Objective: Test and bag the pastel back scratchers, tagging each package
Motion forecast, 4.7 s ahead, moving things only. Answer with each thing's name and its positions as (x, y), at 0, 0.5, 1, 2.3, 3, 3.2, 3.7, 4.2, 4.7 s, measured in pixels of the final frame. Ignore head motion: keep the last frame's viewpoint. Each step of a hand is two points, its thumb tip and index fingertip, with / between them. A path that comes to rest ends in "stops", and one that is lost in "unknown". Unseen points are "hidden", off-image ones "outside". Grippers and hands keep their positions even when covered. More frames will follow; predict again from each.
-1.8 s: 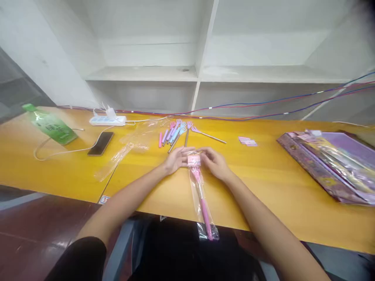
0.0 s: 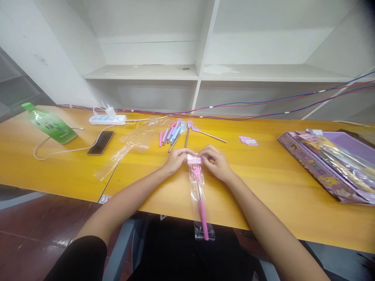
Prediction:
pink back scratcher in clear tagged bag: (200, 197) (200, 195) (198, 192) (195, 158) (306, 132) (335, 154) hidden hidden hidden
left hand: (191, 154)/(195, 155) (197, 160)/(196, 154) (195, 158)/(193, 151) (181, 140)/(177, 144) (186, 153)/(188, 151) (188, 156)/(191, 156) (189, 160)/(192, 163) (186, 156)/(188, 157) (186, 156)/(189, 157)
right hand: (202, 156)/(197, 158) (197, 159)/(200, 152) (199, 158)/(198, 149) (195, 164)/(202, 168) (311, 144)/(316, 136) (355, 155)/(358, 151) (292, 137)/(288, 135) (183, 149)/(181, 142) (191, 144)/(194, 143)

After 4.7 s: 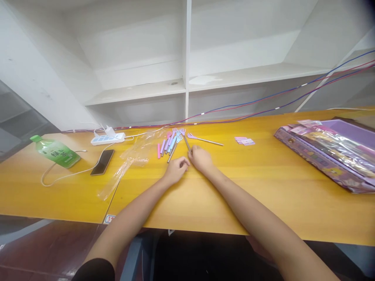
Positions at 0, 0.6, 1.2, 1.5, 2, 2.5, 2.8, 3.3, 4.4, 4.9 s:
telescopic back scratcher with purple claw: (187, 143) (188, 143) (180, 140) (185, 140) (190, 142) (212, 146) (216, 145) (215, 144) (200, 149) (200, 158)
purple handle grip: (163, 147) (163, 147) (163, 147) (163, 147) (163, 145) (162, 145) (184, 156) (185, 155) (177, 158) (175, 160)
left hand: (185, 166)/(188, 167) (173, 154)/(177, 151) (168, 152)/(171, 151) (168, 152)/(168, 151) (164, 155)/(163, 150) (168, 151)/(170, 150) (181, 157)/(181, 159) (182, 157)/(183, 157) (181, 158)/(183, 155) (181, 160)/(178, 160)
right hand: (189, 152)/(192, 152) (192, 148)/(197, 155) (189, 153)/(188, 157) (188, 154)/(187, 158) (187, 156)/(186, 157) (189, 154)/(189, 154) (197, 145)/(196, 148) (193, 148)/(196, 153) (199, 154)/(200, 153) (213, 157)/(213, 160)

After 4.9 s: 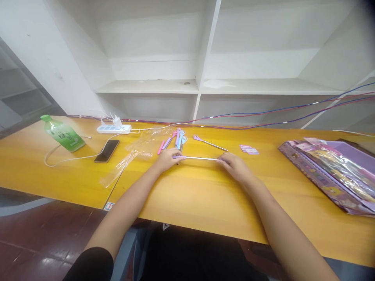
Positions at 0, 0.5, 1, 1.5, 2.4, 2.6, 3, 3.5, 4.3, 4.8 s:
telescopic back scratcher with purple claw: (205, 158) (207, 162) (206, 163) (206, 163) (204, 164) stops
purple handle grip: (179, 158) (182, 160) (182, 161) (182, 162) (184, 163) (184, 163) (185, 164) (186, 165) (189, 166) (191, 166)
left hand: (185, 158)/(182, 158) (187, 162)/(183, 162) (188, 163)/(184, 162) (189, 163)/(185, 163) (191, 165)/(187, 164) (191, 165)/(187, 164) (193, 166)/(189, 165) (193, 167)/(190, 165) stops
right hand: (217, 160)/(217, 163) (217, 163)/(215, 166) (215, 163)/(214, 167) (214, 164)/(212, 167) (212, 165)/(210, 168) (211, 165)/(209, 168) (210, 166)/(208, 168) (209, 166)/(206, 169) stops

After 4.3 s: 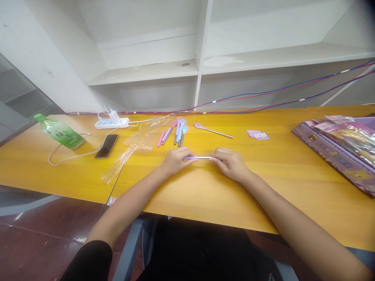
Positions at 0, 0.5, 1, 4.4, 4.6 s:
telescopic back scratcher with purple claw: (205, 158) (205, 157) (206, 156) (203, 165) (201, 166)
purple handle grip: (190, 158) (192, 157) (190, 155) (172, 160) (170, 161)
left hand: (198, 160)/(194, 159) (197, 159)/(194, 157) (189, 159)/(187, 158) (193, 167)/(193, 171) (194, 164)/(193, 165)
right hand: (212, 158)/(207, 161) (210, 158)/(209, 159) (211, 156)/(212, 159) (206, 168)/(205, 172) (206, 166)/(206, 169)

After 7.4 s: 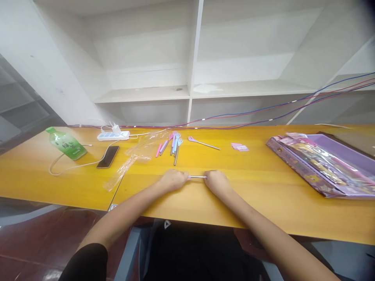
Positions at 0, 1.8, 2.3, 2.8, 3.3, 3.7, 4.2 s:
telescopic back scratcher with purple claw: (197, 177) (210, 178) (196, 158) (199, 158) (199, 155) (218, 151) (217, 149)
purple handle grip: (188, 177) (146, 175) (168, 169) (188, 164) (192, 172) (205, 158) (203, 158)
left hand: (190, 180)/(183, 178) (145, 174)/(141, 175) (189, 164)/(184, 163) (189, 166)/(189, 166) (190, 166)/(192, 165) (153, 151)/(148, 147) (150, 147)/(149, 146)

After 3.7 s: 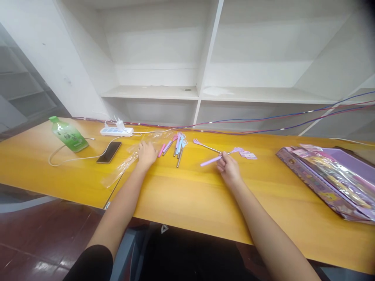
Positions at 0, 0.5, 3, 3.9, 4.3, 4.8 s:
telescopic back scratcher with purple claw: (226, 155) (224, 153) (212, 159) (205, 162) stops
purple handle grip: (210, 162) (209, 161) hidden (235, 178) (233, 175) (236, 174)
clear plastic bag: (149, 140) (152, 141) (163, 147) (169, 148) stops
left hand: (156, 149)/(151, 145) (153, 145)/(152, 144) (184, 157)/(179, 148) (185, 154)/(184, 151) (179, 151)/(180, 151) (179, 151)/(180, 150)
right hand: (222, 150)/(221, 156) (221, 150)/(219, 156) (211, 161)/(202, 158) (205, 165)/(198, 159) (203, 168)/(195, 163) (204, 166)/(197, 162)

